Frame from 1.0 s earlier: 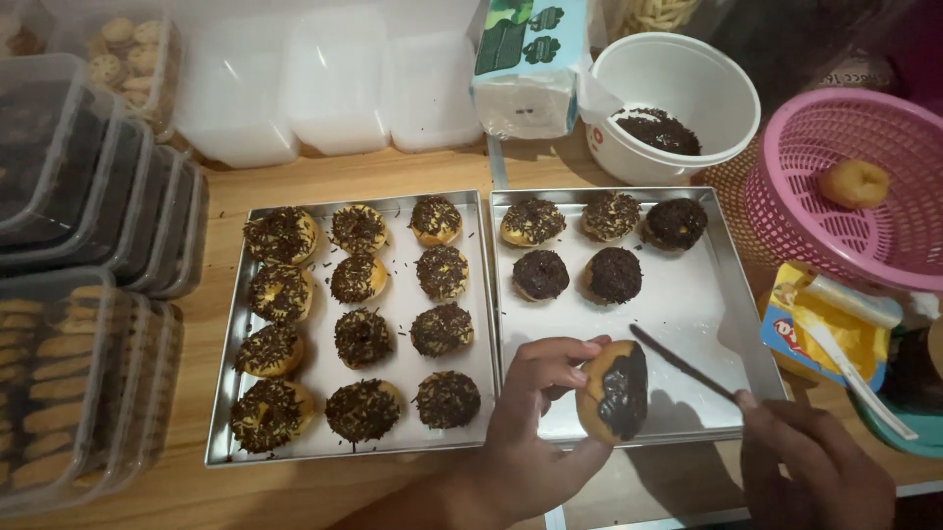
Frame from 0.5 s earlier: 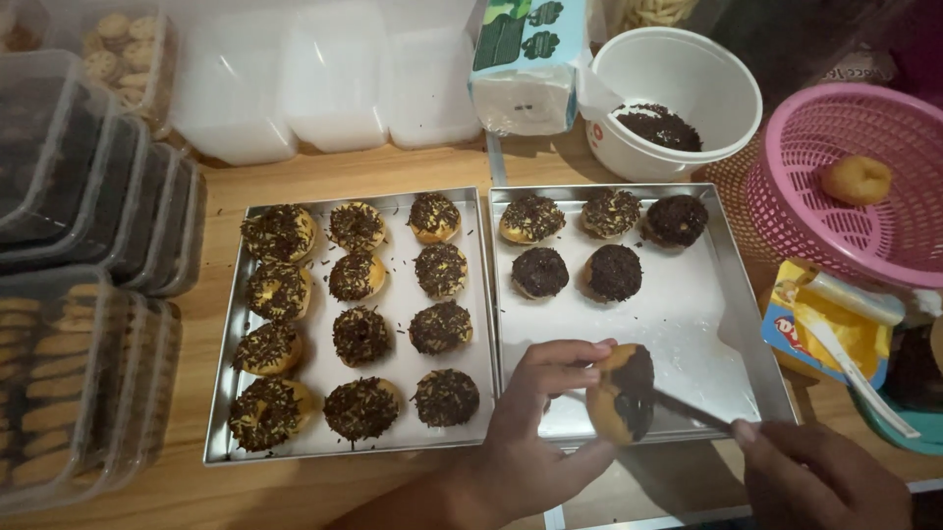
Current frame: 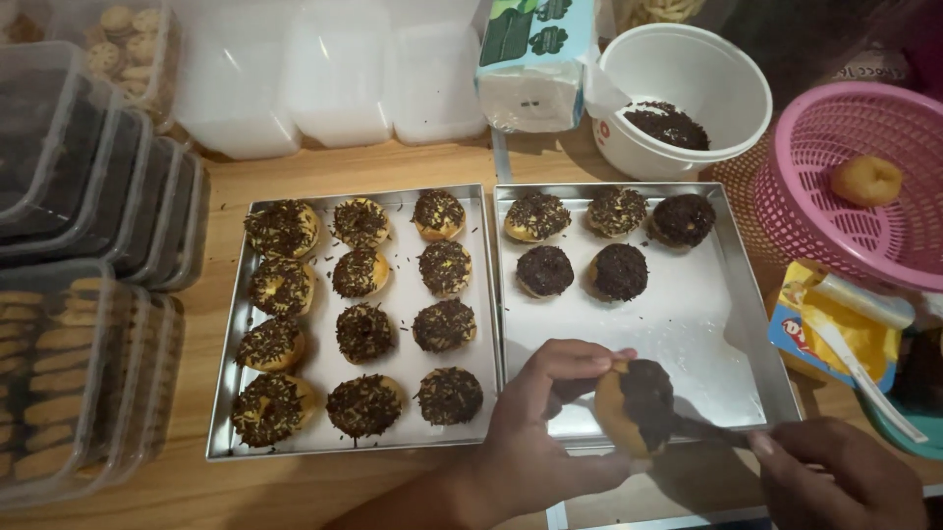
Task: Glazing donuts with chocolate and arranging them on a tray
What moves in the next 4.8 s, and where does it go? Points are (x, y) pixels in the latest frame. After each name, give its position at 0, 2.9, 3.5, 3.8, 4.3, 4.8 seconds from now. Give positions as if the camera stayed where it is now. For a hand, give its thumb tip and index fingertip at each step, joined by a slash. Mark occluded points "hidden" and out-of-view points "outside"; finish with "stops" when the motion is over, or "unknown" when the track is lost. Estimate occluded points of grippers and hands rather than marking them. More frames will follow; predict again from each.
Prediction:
chocolate-glazed donut: (635, 406) hidden (861, 424) (903, 411) outside (942, 402)
metal fork with chocolate-coated handle: (732, 437) outside outside outside outside outside
right hand: (760, 456)/(757, 463) outside outside outside outside outside

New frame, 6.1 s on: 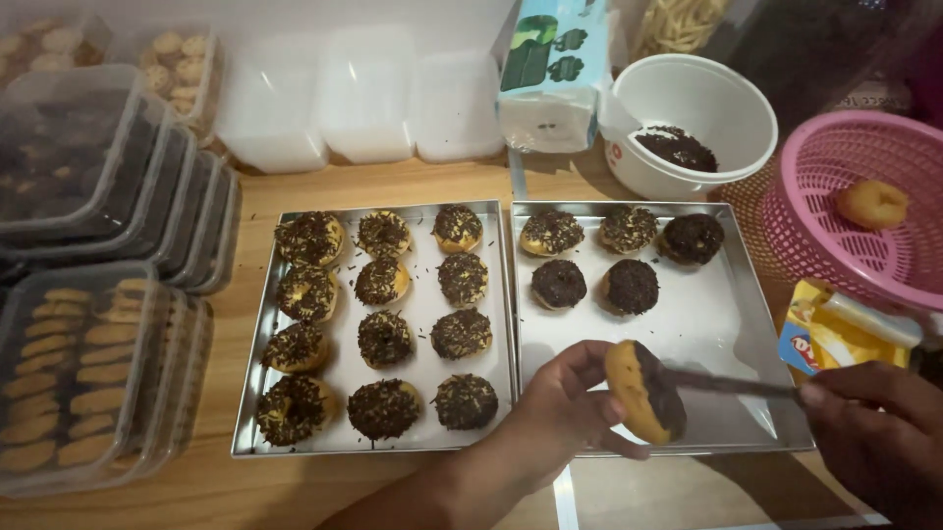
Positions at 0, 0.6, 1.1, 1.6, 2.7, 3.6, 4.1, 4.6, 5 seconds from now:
metal fork with chocolate-coated handle: (759, 389) (753, 401) (731, 393) (758, 436) (766, 365) (744, 378) (750, 425) (753, 397) (752, 391)
left hand: (628, 401)/(621, 363) (641, 423)/(628, 365) (626, 412)/(621, 365) (601, 379)/(623, 366) (601, 379)/(636, 361) (614, 397)/(644, 363) (619, 398)/(637, 359) (594, 370)/(648, 365) (583, 360)/(651, 358)
right hand: (809, 419)/(804, 375) (805, 438)/(795, 389) (770, 425)/(770, 399) (823, 469)/(805, 425) (807, 467)/(817, 361) (785, 414)/(784, 389) (815, 459)/(804, 422) (795, 430)/(824, 445) (798, 422)/(807, 422)

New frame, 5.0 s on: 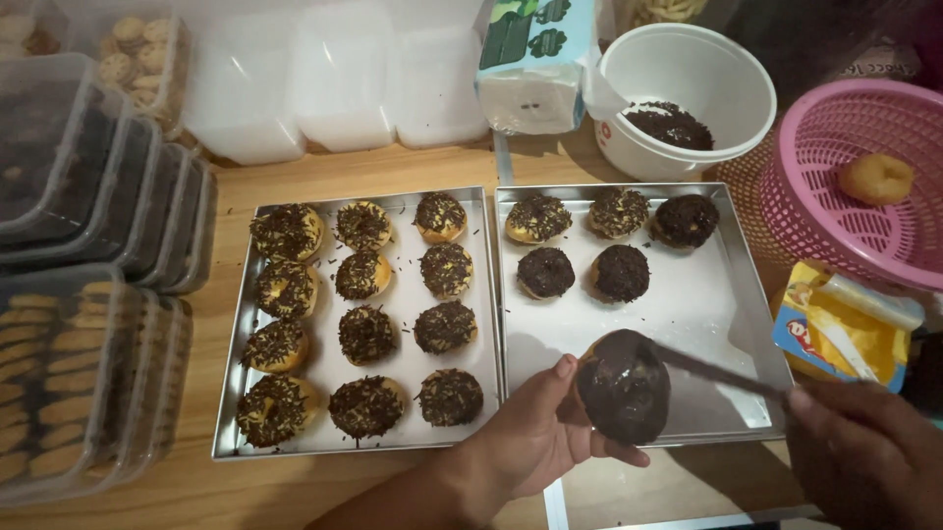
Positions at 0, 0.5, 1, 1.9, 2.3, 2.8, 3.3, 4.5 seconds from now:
chocolate-glazed donut: (623, 386) (623, 385) (622, 394) (605, 399) (618, 371) (617, 361) (603, 353) (630, 382)
metal fork with chocolate-coated handle: (748, 384) (755, 405) (739, 391) (711, 392) (717, 407) (714, 376) (705, 417) (725, 436)
left hand: (571, 359)/(642, 354) (572, 357)/(642, 358) (570, 358)/(642, 362) (566, 358)/(645, 376) (566, 360)/(631, 349) (604, 402)/(583, 331) (588, 382)/(583, 327) (619, 416)/(622, 339)
right hand: (795, 416)/(805, 417) (793, 417)/(826, 462) (792, 415)/(783, 434) (748, 425)/(753, 409) (752, 445)/(757, 421) (749, 411)/(752, 400) (747, 447)/(740, 423) (775, 460)/(786, 476)

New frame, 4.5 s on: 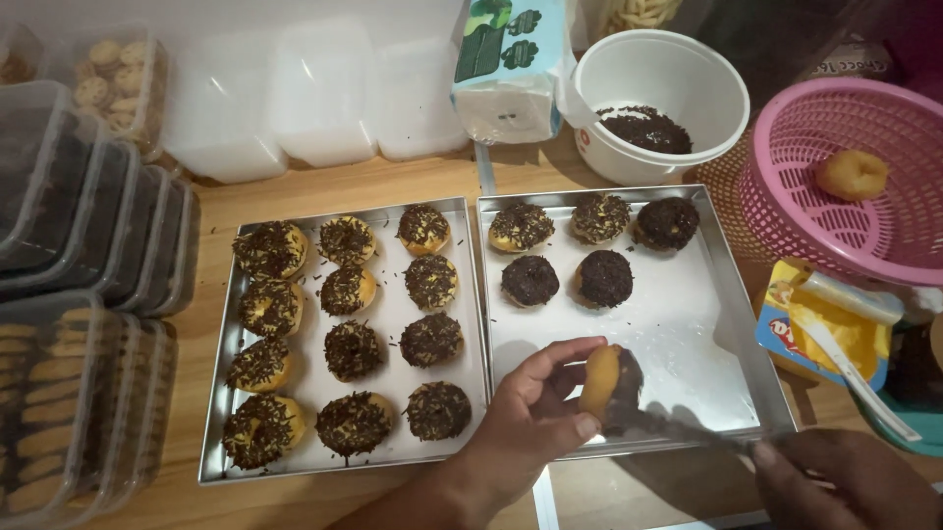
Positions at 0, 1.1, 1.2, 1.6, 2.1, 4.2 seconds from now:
chocolate-glazed donut: (610, 389) (597, 378) (595, 384) (578, 418) (569, 381) (567, 364)
metal fork with chocolate-coated handle: (710, 437) (731, 436) (758, 391) (677, 370) (672, 401) outside
left hand: (599, 424)/(602, 346) (551, 374)/(596, 348) (539, 369)/(609, 349) (529, 382)/(620, 394) (522, 361)/(597, 364) (532, 377)/(560, 348)
right hand: (759, 460)/(770, 475) (782, 453)/(773, 428) (793, 436)/(793, 398) (696, 396)/(700, 384) (701, 420)/(704, 407) unknown

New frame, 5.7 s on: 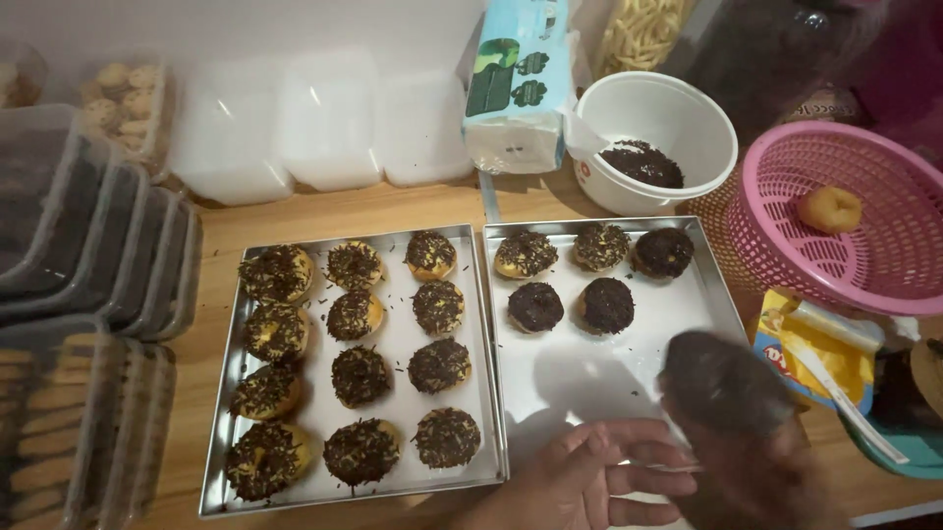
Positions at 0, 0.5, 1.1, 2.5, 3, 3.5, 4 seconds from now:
chocolate-glazed donut: (722, 383) (652, 134) (622, 146) (659, 100) (678, 106) (640, 156) (615, 148)
left hand: (598, 441)/(660, 431) (593, 419)/(649, 418) (595, 417)/(646, 413) stops
right hand: (747, 403)/(700, 330) (647, 161)/(659, 116) (615, 149)/(614, 140) (687, 86)/(641, 94) (707, 89)/(664, 103) (633, 167)/(654, 132) (605, 166)/(624, 133)

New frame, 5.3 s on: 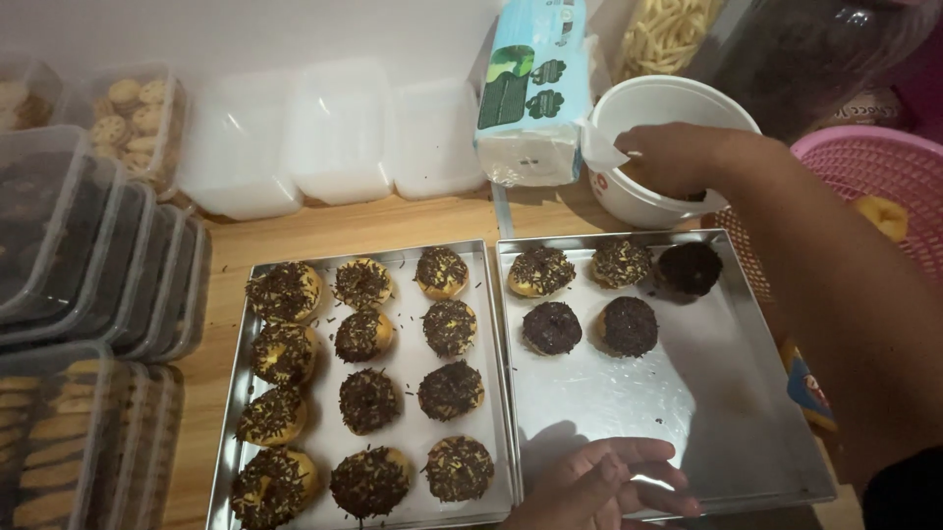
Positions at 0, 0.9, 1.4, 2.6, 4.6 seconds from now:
chocolate-glazed donut: hidden (737, 117) (654, 163) hidden (700, 413)
left hand: (616, 459)/(669, 455) (617, 461)/(670, 458) (617, 459)/(671, 456) (610, 463)/(672, 453) (670, 521)/(627, 418)
right hand: (625, 168)/(624, 161) (791, 95)/(701, 114) (663, 141)/(652, 153) (628, 169)/(624, 148) (702, 479)/(746, 393)

